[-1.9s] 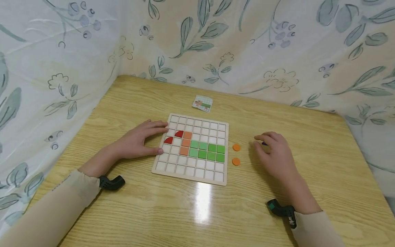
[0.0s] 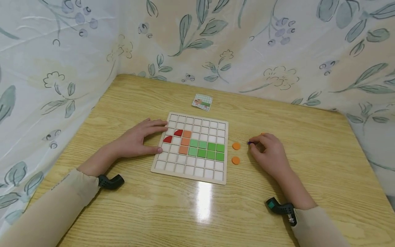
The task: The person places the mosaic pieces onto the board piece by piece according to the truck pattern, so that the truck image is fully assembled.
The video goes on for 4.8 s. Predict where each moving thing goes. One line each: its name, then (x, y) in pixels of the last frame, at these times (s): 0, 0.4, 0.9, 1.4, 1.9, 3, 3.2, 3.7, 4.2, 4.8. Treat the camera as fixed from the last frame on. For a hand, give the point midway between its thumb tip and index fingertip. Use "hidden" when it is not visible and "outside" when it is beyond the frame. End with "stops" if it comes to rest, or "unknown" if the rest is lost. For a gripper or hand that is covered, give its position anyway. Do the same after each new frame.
blue semicircle tile: (251, 143) (244, 142) (226, 142) (203, 141) (184, 143) (175, 141) stops
right hand: (253, 144) (246, 143) (227, 143) (204, 143) (185, 144) (175, 142) (177, 140) (178, 139) (182, 137) (196, 136)

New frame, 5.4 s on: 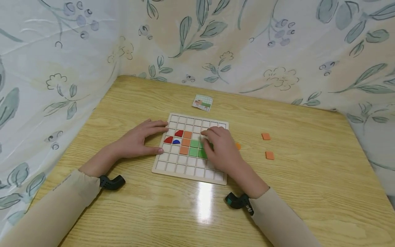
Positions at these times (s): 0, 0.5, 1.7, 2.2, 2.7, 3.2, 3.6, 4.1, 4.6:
orange square tile: (270, 156) (270, 156) (270, 156) (269, 154) (267, 153) (259, 150) (254, 148) (242, 146) (230, 142)
right hand: (204, 137) (223, 142) (268, 153) (269, 156) (268, 155) (262, 153) (255, 151) (244, 148) (230, 144)

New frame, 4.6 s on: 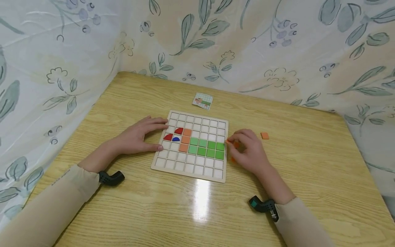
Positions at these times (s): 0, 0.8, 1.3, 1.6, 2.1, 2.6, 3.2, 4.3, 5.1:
orange square tile: (230, 142) (204, 143) (195, 141) (184, 143) (174, 145) stops
right hand: (230, 143) (204, 144) (195, 144) (184, 145) (175, 147) (174, 147) (175, 148) (196, 140) (215, 139)

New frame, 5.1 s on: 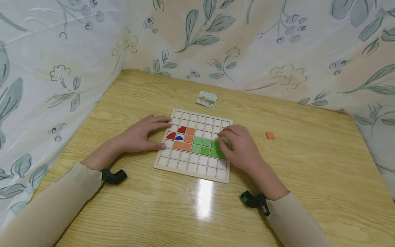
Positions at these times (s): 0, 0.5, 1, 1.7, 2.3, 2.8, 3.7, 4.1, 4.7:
orange square tile: (270, 135) (270, 135) (270, 135) (270, 135) (269, 136) (268, 135) (249, 136) (236, 135) (216, 138)
right hand: (219, 138) (245, 141) (265, 136) (275, 138) (272, 138) (270, 138) (252, 139) (238, 139) (216, 140)

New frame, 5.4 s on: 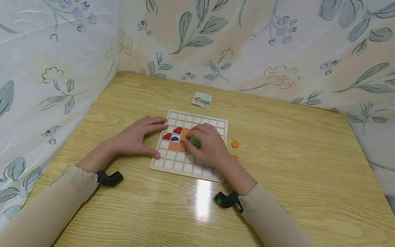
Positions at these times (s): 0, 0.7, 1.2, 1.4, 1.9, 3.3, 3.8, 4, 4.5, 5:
orange square tile: (185, 138) (165, 141) stops
right hand: (186, 140) (166, 144) (164, 147) (164, 148) (164, 148) (189, 142) (209, 143) (219, 145) (234, 155) (234, 160)

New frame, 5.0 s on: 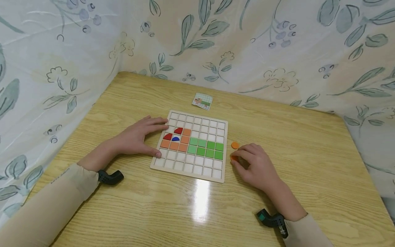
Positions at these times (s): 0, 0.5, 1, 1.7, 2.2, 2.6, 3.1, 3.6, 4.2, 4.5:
orange round tile: (234, 158) (229, 157) (210, 161) stops
orange round tile: (235, 145) (235, 145) (235, 145) (235, 145) (235, 145) (235, 145) (235, 146) (235, 146) (231, 147) (221, 151)
right hand: (234, 160) (228, 159) (210, 164) (208, 165) (212, 162) (226, 150) (233, 148) (234, 148) (231, 148) (221, 152)

